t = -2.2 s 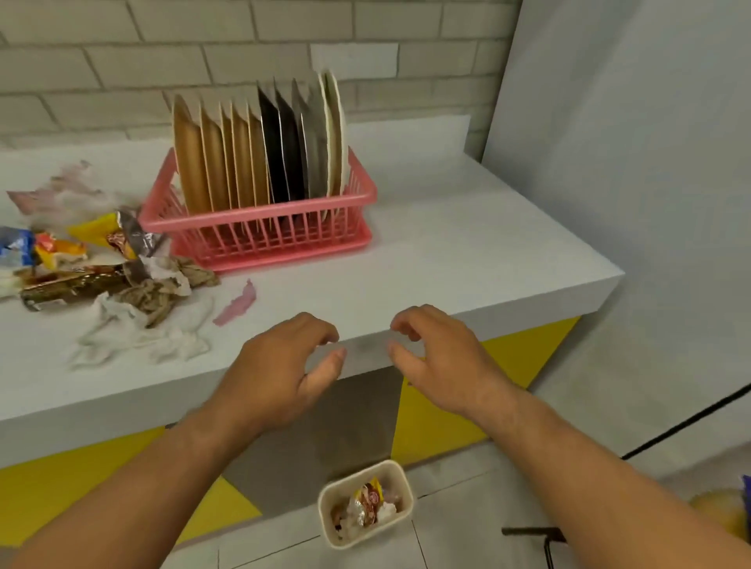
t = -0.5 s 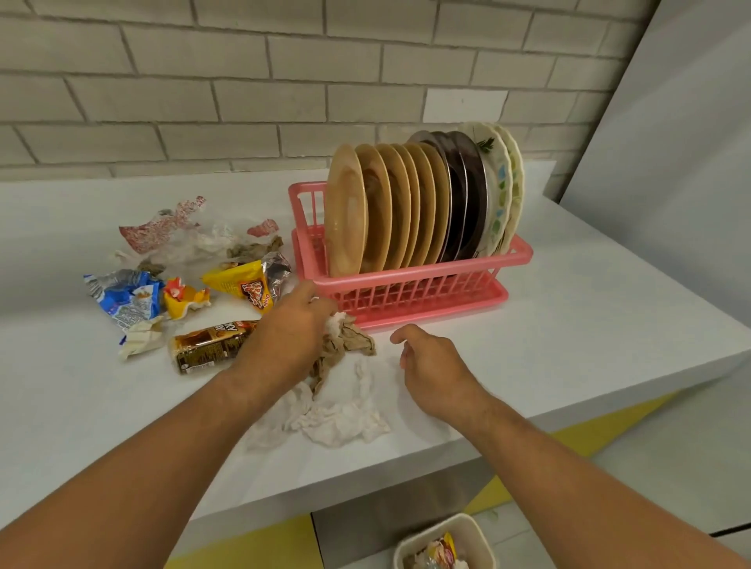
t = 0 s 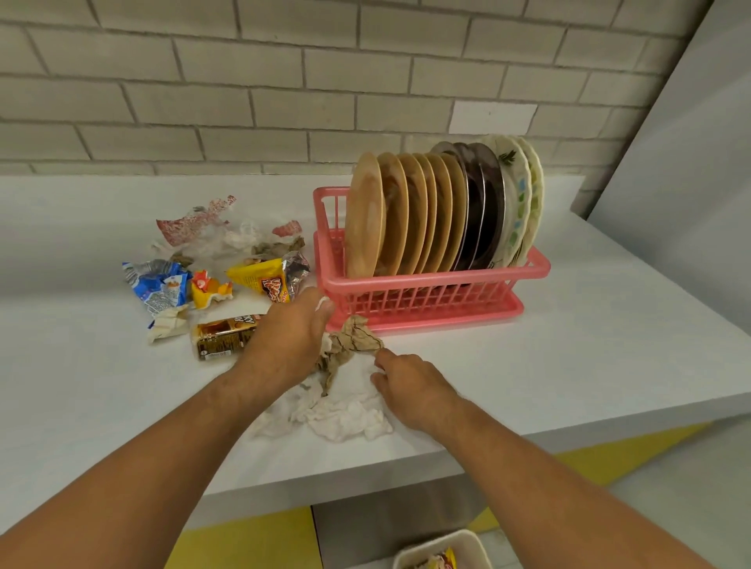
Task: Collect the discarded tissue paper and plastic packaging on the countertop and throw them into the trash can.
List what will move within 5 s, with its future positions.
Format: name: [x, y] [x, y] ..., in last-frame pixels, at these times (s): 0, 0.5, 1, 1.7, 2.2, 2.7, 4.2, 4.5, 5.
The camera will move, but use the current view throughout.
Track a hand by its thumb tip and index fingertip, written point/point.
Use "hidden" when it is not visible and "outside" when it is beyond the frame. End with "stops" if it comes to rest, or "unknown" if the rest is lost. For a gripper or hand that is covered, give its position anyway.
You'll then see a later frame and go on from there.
twisted white tissue strip: [371, 381] [378, 371] [406, 342] [433, 363] [423, 364] hidden hidden hidden hidden
crumpled white tissue: [347, 418] [347, 418] [347, 418] [347, 418] [369, 414] [386, 398] hidden hidden hidden
large crumpled brown napkin: [332, 357] [349, 362] [332, 360] [309, 357] stops
left hand: [330, 298]/[328, 306] [336, 346]/[350, 339] [357, 365]/[352, 362] [370, 354]/[366, 354] [403, 424]/[370, 372] [405, 393]/[390, 396] outside outside outside
right hand: [374, 373]/[378, 361] [432, 342]/[405, 350] [451, 289]/[432, 290] [443, 336]/[458, 326] [445, 372]/[420, 345] [452, 358]/[478, 398] outside outside outside/[457, 544]

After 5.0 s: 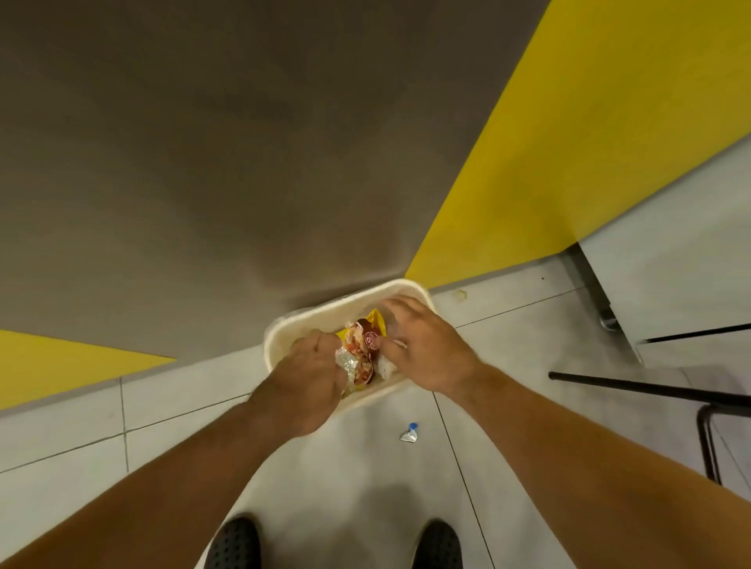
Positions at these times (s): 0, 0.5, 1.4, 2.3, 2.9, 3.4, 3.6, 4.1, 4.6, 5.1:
right hand: [376, 335]/[380, 296] [390, 347]/[388, 308] unknown

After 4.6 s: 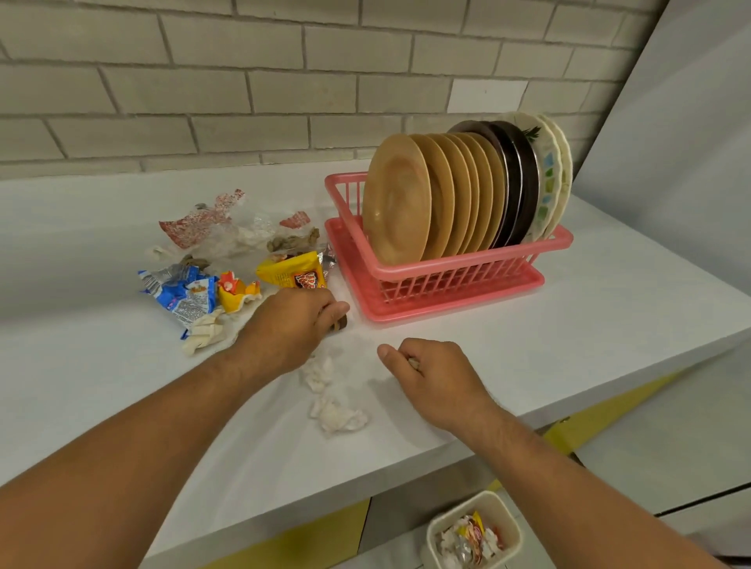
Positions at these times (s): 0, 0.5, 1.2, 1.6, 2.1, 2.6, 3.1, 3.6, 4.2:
ragged white tissue: [338, 415] [332, 427] [576, 430] [603, 504] hidden hidden hidden hidden hidden
left hand: [344, 301]/[332, 319] [310, 318]/[302, 344] [528, 406]/[492, 451] [559, 485]/[543, 521] [470, 564]/outside [472, 547]/[470, 548] [501, 538]/[488, 527] [652, 477]/[624, 480] [619, 421]/[582, 422]
right hand: [382, 346]/[410, 381] [320, 419]/[339, 413] [552, 414]/[564, 445] [582, 482]/[614, 524] [477, 538]/[481, 544] [486, 531]/[481, 525] [514, 532]/[508, 522] [659, 458]/[645, 452] [654, 379]/[642, 360]

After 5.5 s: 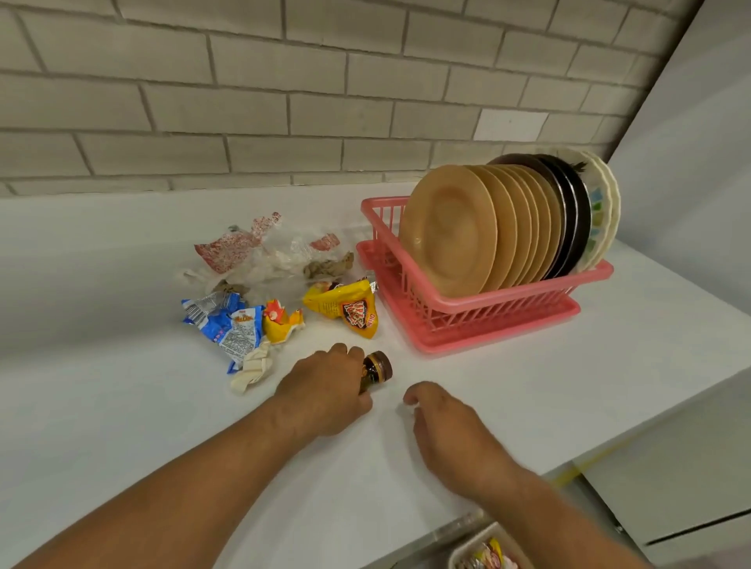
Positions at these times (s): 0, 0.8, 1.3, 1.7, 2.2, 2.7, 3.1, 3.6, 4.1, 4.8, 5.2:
brown plastic bottle: [368, 372] [165, 374] [383, 411] outside outside outside outside [519, 560] outside stops
cream crumpled paper: [252, 368] [258, 400] [451, 451] [673, 557] outside outside [519, 559] [540, 568] [540, 568] hidden hidden
left hand: [371, 384]/[358, 356] [193, 377]/[170, 360] [412, 411]/[391, 367] outside/[673, 530] outside outside outside [522, 568]/[519, 549] outside/[498, 555] outside/[652, 545] outside
right hand: [422, 409]/[402, 392] [240, 395]/[263, 382] [431, 448]/[431, 440] [644, 553]/[640, 548] outside outside/[520, 562] [508, 567]/[504, 540] [543, 566]/[536, 555] [533, 568]/[526, 551] [663, 551]/[643, 523] outside

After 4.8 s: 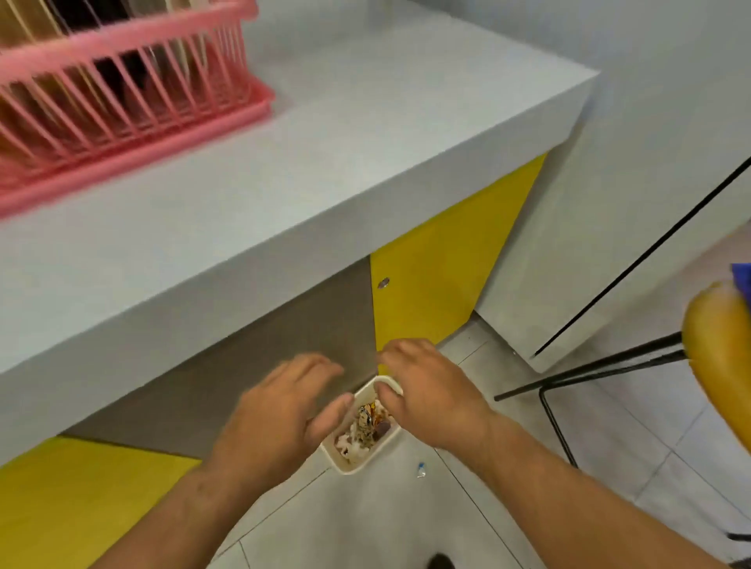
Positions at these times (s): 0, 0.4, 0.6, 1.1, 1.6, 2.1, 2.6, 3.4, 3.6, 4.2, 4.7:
left hand: [351, 397]/[344, 373] [273, 304]/[267, 255] [110, 312]/[157, 251] outside outside outside outside outside outside outside outside
right hand: [373, 374]/[370, 349] [355, 265]/[354, 220] [263, 256]/[267, 206] outside outside outside outside outside outside outside outside

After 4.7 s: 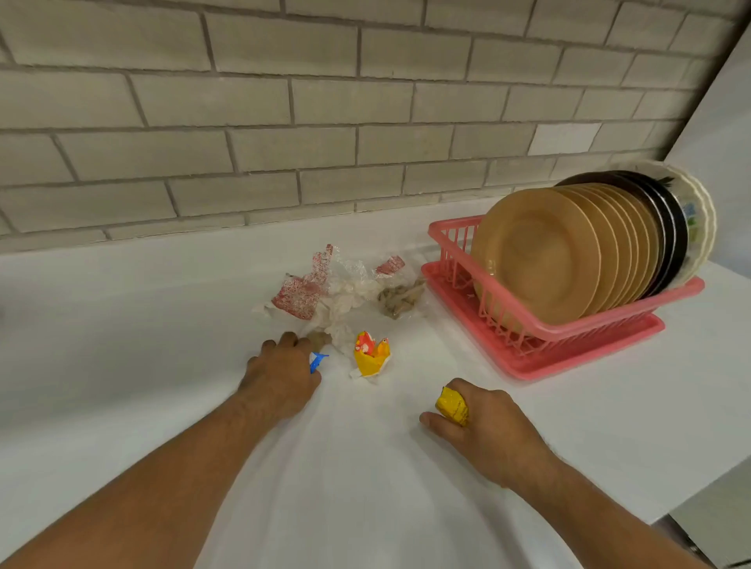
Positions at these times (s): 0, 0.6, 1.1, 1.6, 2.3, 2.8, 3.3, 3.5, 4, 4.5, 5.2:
yellow snack wrapper: [452, 405] [542, 455] outside outside outside outside outside outside stops
blue snack wrapper: [317, 361] [377, 400] [694, 542] outside outside outside outside outside outside outside hidden
left hand: [316, 364]/[311, 336] [398, 401]/[385, 388] [722, 554]/[727, 540] outside outside outside outside outside outside outside outside/[658, 412]
right hand: [423, 415]/[453, 420] [525, 445]/[508, 448] outside outside outside outside outside outside outside outside [725, 466]/[691, 419]

